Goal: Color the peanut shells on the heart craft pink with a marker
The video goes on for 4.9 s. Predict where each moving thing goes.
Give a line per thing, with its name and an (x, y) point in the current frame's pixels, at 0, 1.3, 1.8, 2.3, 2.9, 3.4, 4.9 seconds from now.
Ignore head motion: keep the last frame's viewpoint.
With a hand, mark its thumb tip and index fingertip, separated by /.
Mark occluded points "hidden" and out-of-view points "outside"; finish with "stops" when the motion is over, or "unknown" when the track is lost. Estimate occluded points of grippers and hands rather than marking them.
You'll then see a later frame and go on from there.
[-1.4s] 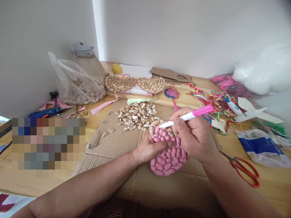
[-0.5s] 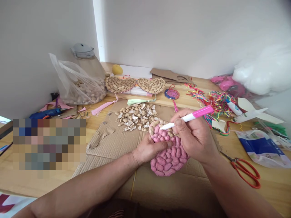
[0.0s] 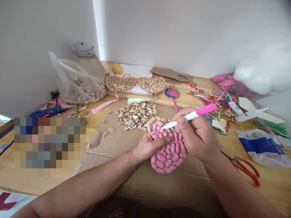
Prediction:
white marker with pink cap: (190, 117) (182, 122) (181, 122) (182, 121) (189, 118) (181, 122) (194, 116)
right hand: (178, 118)/(174, 122) (169, 123)/(167, 126) (169, 123)/(167, 125) (170, 122)/(168, 124) (176, 121)/(173, 124) (171, 124)/(169, 128) (179, 118)/(178, 122)

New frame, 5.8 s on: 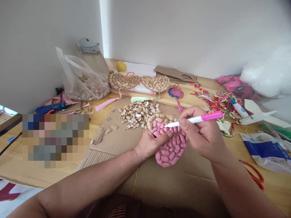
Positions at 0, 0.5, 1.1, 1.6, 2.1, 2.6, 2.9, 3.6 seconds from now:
white marker with pink cap: (194, 120) (198, 116) (195, 120) (201, 119) (199, 121) (203, 119) (201, 119) (194, 113)
left hand: (174, 133)/(172, 128) (175, 134)/(171, 124) (174, 133)/(171, 124) (174, 133)/(170, 122) (174, 134)/(171, 124) (175, 135)/(174, 127) (176, 136)/(174, 127) (174, 134)/(173, 130)
right hand: (178, 122)/(179, 122) (184, 118)/(182, 117) (179, 121)/(180, 121) (183, 121)/(183, 121) (182, 122)/(181, 121) (186, 119)/(184, 118) (184, 120)/(183, 118) (192, 109)/(187, 116)

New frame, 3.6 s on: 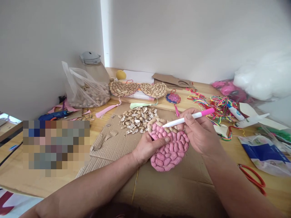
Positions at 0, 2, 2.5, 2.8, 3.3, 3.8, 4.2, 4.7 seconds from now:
pink peanut-shell heart craft: (169, 144) (170, 123) (159, 125) (156, 126) (154, 123) (152, 123) (153, 122) (154, 121)
white marker with pink cap: (189, 118) hidden (182, 116) (179, 118) (179, 118) (178, 119) (178, 119) (192, 114)
left hand: (171, 138)/(171, 135) (159, 132)/(154, 114) (170, 141)/(162, 118) (168, 136)/(162, 121) (163, 132)/(169, 131) (166, 132)/(167, 131) (166, 131)/(167, 132) (165, 130)/(168, 134)

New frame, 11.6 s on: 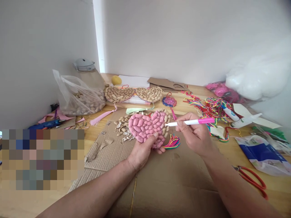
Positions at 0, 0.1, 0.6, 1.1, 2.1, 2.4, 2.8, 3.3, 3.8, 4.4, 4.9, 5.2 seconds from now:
pink peanut-shell heart craft: (149, 128) (149, 128) (148, 127) (148, 127) (148, 127) (147, 127) (148, 127) (147, 127) (148, 128) (160, 138) stops
white marker with pink cap: (190, 122) (190, 122) (184, 123) (188, 120) (185, 120) (182, 121) (185, 120) (181, 122) (188, 122) (214, 153) (210, 167) (205, 166)
left hand: (160, 132)/(161, 136) (160, 132)/(162, 135) (159, 132)/(161, 134) (159, 132)/(161, 135) (159, 131)/(161, 136) (159, 131)/(160, 135) (158, 131)/(160, 136) (158, 131)/(160, 134) (159, 132)/(162, 137) (172, 146)/(173, 153) stops
right hand: (178, 123)/(178, 125) (179, 123)/(178, 125) (176, 123)/(175, 126) (179, 120)/(178, 124) (180, 119)/(178, 122) (177, 119)/(177, 124) (179, 118)/(178, 123) (176, 121)/(175, 124) (180, 120)/(178, 124) (206, 149)/(200, 149) (196, 155)/(196, 156) (192, 157)/(192, 158)

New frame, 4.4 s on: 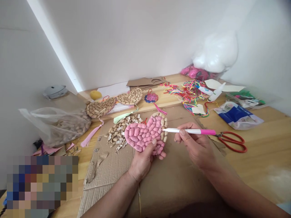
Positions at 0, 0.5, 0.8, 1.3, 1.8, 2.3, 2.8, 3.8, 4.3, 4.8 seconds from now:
white marker with pink cap: (189, 131) (190, 143) (187, 144) (188, 142) (186, 144) (187, 143) (187, 145) stops
right hand: (182, 130)/(180, 132) (177, 138)/(178, 139) (176, 140)/(176, 142) (176, 139)/(177, 139) (176, 141)/(176, 141) stops

